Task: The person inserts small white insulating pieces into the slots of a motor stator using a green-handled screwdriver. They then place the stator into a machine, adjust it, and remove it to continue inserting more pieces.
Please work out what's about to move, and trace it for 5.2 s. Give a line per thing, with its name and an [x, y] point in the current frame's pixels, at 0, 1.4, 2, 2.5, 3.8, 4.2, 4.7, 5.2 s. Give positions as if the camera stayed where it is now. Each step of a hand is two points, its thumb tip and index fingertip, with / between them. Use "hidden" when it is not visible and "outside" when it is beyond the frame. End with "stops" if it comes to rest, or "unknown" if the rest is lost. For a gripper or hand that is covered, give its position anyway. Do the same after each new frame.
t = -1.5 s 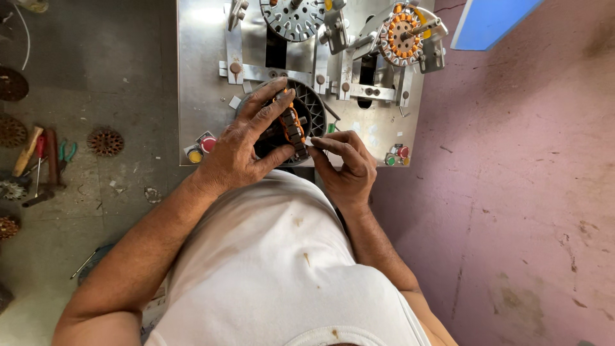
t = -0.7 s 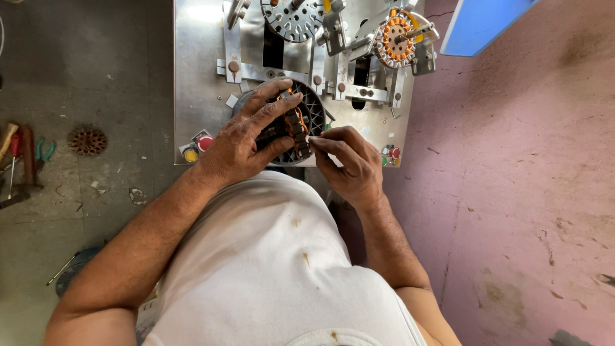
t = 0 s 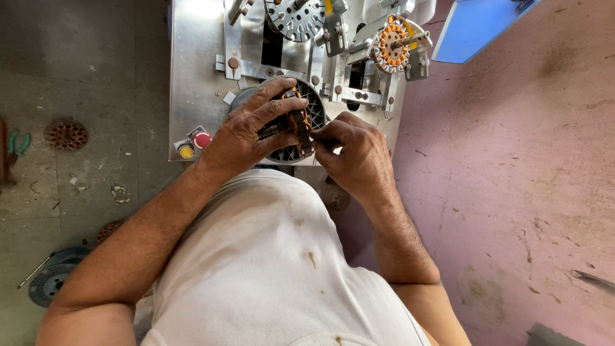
motor stator with copper coils and shaft: [299, 123] [292, 104] [298, 102] [298, 104] [299, 124] [291, 115] [282, 108] [285, 109]
green-handled screwdriver: [325, 134] [325, 134] [325, 134] [325, 134] [333, 137] [357, 144] [321, 153] [337, 140]
left hand: [297, 148]/[304, 106] [293, 128]/[286, 111] [299, 126]/[294, 110] [294, 124]/[291, 113] [313, 164]/[303, 80] [293, 144]/[291, 81] [291, 138]/[292, 95] [290, 143]/[293, 98]
right hand: [317, 145]/[316, 138] [312, 120]/[310, 111] [311, 120]/[311, 111] [311, 121]/[311, 106] [328, 143]/[333, 130] [342, 142]/[359, 136] [303, 136]/[320, 140] [313, 134]/[332, 127]

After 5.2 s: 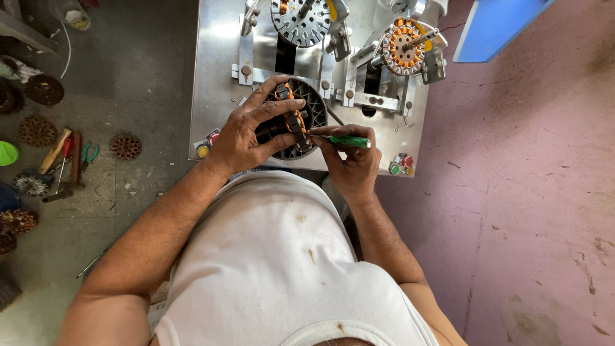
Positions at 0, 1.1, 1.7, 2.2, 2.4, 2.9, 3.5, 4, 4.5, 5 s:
green-handled screwdriver: [338, 139] [339, 121] [342, 131] [346, 130] [331, 143] [326, 144] stops
left hand: [298, 147]/[299, 105] [312, 149]/[287, 144] [310, 148]/[288, 142] [310, 152]/[291, 133] [304, 156]/[294, 133] [292, 169]/[272, 141] [343, 177]/[339, 167] [290, 182]/[287, 173] [299, 175]/[296, 165] [319, 167]/[316, 160]
right hand: [320, 139]/[337, 131] [320, 125]/[339, 111] [320, 125]/[339, 116] [345, 145]/[352, 130] [330, 156]/[333, 142] [393, 160]/[394, 157] [377, 153]/[382, 152] [386, 137]/[387, 131] [392, 159]/[395, 151] [381, 155]/[387, 152]

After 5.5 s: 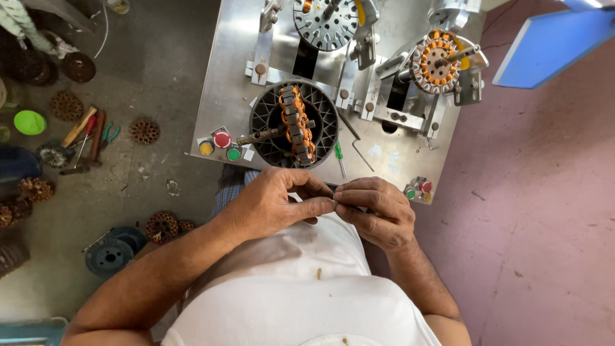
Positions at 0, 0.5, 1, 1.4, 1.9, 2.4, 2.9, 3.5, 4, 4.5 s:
small white insulating piece: [334, 200] [315, 195] [329, 155] [323, 149] [321, 151] [319, 151] [319, 152] hidden hidden hidden
left hand: [331, 207]/[331, 200] [312, 200]/[311, 190] [307, 164]/[298, 129] [309, 160]/[311, 109] [306, 161]/[313, 117] [303, 159]/[309, 118] [303, 161]/[308, 119] [292, 157]/[289, 115] [286, 160]/[284, 149] [288, 156]/[286, 140]
right hand: [329, 206]/[336, 205] [318, 202]/[323, 195] [332, 165]/[338, 156] [327, 156]/[333, 150] [326, 162]/[326, 152] [324, 164]/[324, 153] [324, 165]/[324, 155] [313, 159]/[314, 149] [304, 154]/[305, 147] [314, 148]/[311, 140]

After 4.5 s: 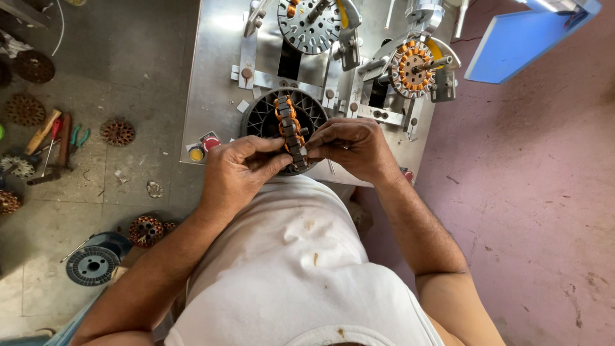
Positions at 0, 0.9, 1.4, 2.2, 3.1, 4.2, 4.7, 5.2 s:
motor stator with copper coils and shaft: [292, 133] [291, 135] [283, 142] [302, 139] [301, 134] [285, 129] stops
green-handled screwdriver: [330, 164] [330, 164] [330, 164] [330, 164] [330, 164] [330, 180] [328, 163] [337, 169]
left hand: [288, 160]/[284, 144] [289, 157]/[285, 146] [290, 188]/[266, 116] [291, 178]/[293, 114] [285, 163]/[292, 114] [286, 159]/[289, 111] [284, 162]/[285, 116] [284, 162]/[285, 117]
right hand: [312, 150]/[309, 142] [305, 151]/[313, 131] [400, 164]/[401, 160] [399, 169]/[401, 164] [368, 155]/[372, 150] [309, 163]/[334, 169] [305, 156]/[331, 152] [312, 159]/[337, 160]

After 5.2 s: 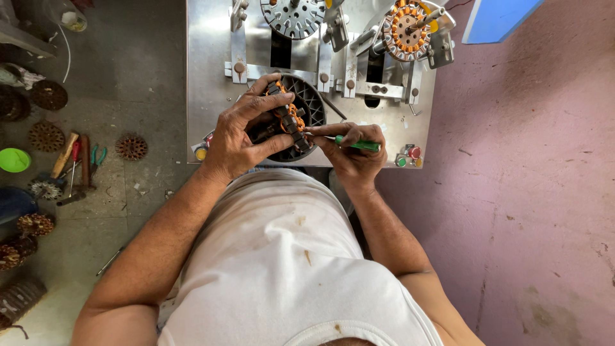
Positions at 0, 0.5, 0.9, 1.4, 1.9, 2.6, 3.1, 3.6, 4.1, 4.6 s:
green-handled screwdriver: [346, 142] [365, 137] [339, 127] [336, 101] [345, 117] [339, 103] [333, 129] [339, 138] stops
left hand: [295, 145]/[289, 101] [310, 152]/[281, 106] [317, 154]/[290, 132] [318, 146]/[288, 140] [315, 145]/[285, 145] [312, 144]/[281, 149] [302, 154]/[274, 134] [298, 155]/[261, 124] [286, 154]/[248, 129] [316, 151]/[299, 141]
right hand: [322, 140]/[346, 137] [337, 134]/[366, 128] [319, 124]/[343, 108] [319, 117]/[340, 86] [314, 121]/[338, 103] [318, 115]/[339, 96] [338, 143]/[339, 129] [378, 130]/[384, 116] [405, 132]/[403, 119] [403, 123]/[404, 119]

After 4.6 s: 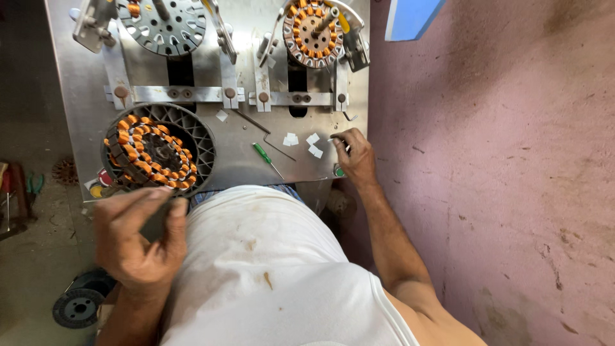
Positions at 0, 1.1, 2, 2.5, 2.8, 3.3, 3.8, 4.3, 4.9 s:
motor stator with copper coils and shaft: [152, 156] [152, 156] [136, 158] [138, 161] [142, 163] [135, 161] [137, 160] [129, 161] [148, 154]
small white insulating piece: [331, 140] [203, 196] [167, 170] [162, 174] [165, 172] [165, 174] hidden hidden hidden
left hand: [185, 200]/[158, 193] [200, 204]/[185, 196] [152, 184]/[120, 134] [151, 184]/[118, 139] [154, 183]/[118, 139] [152, 185]/[113, 140] [152, 184]/[114, 139] [155, 190]/[102, 134] [156, 185]/[131, 162]
right hand: [332, 139]/[333, 135] [217, 195]/[211, 186] [177, 173]/[173, 170] [176, 180]/[163, 174] [177, 175]/[170, 169] [174, 181]/[171, 174] [173, 174]/[171, 169] [167, 172]/[166, 164] [181, 164]/[173, 153]

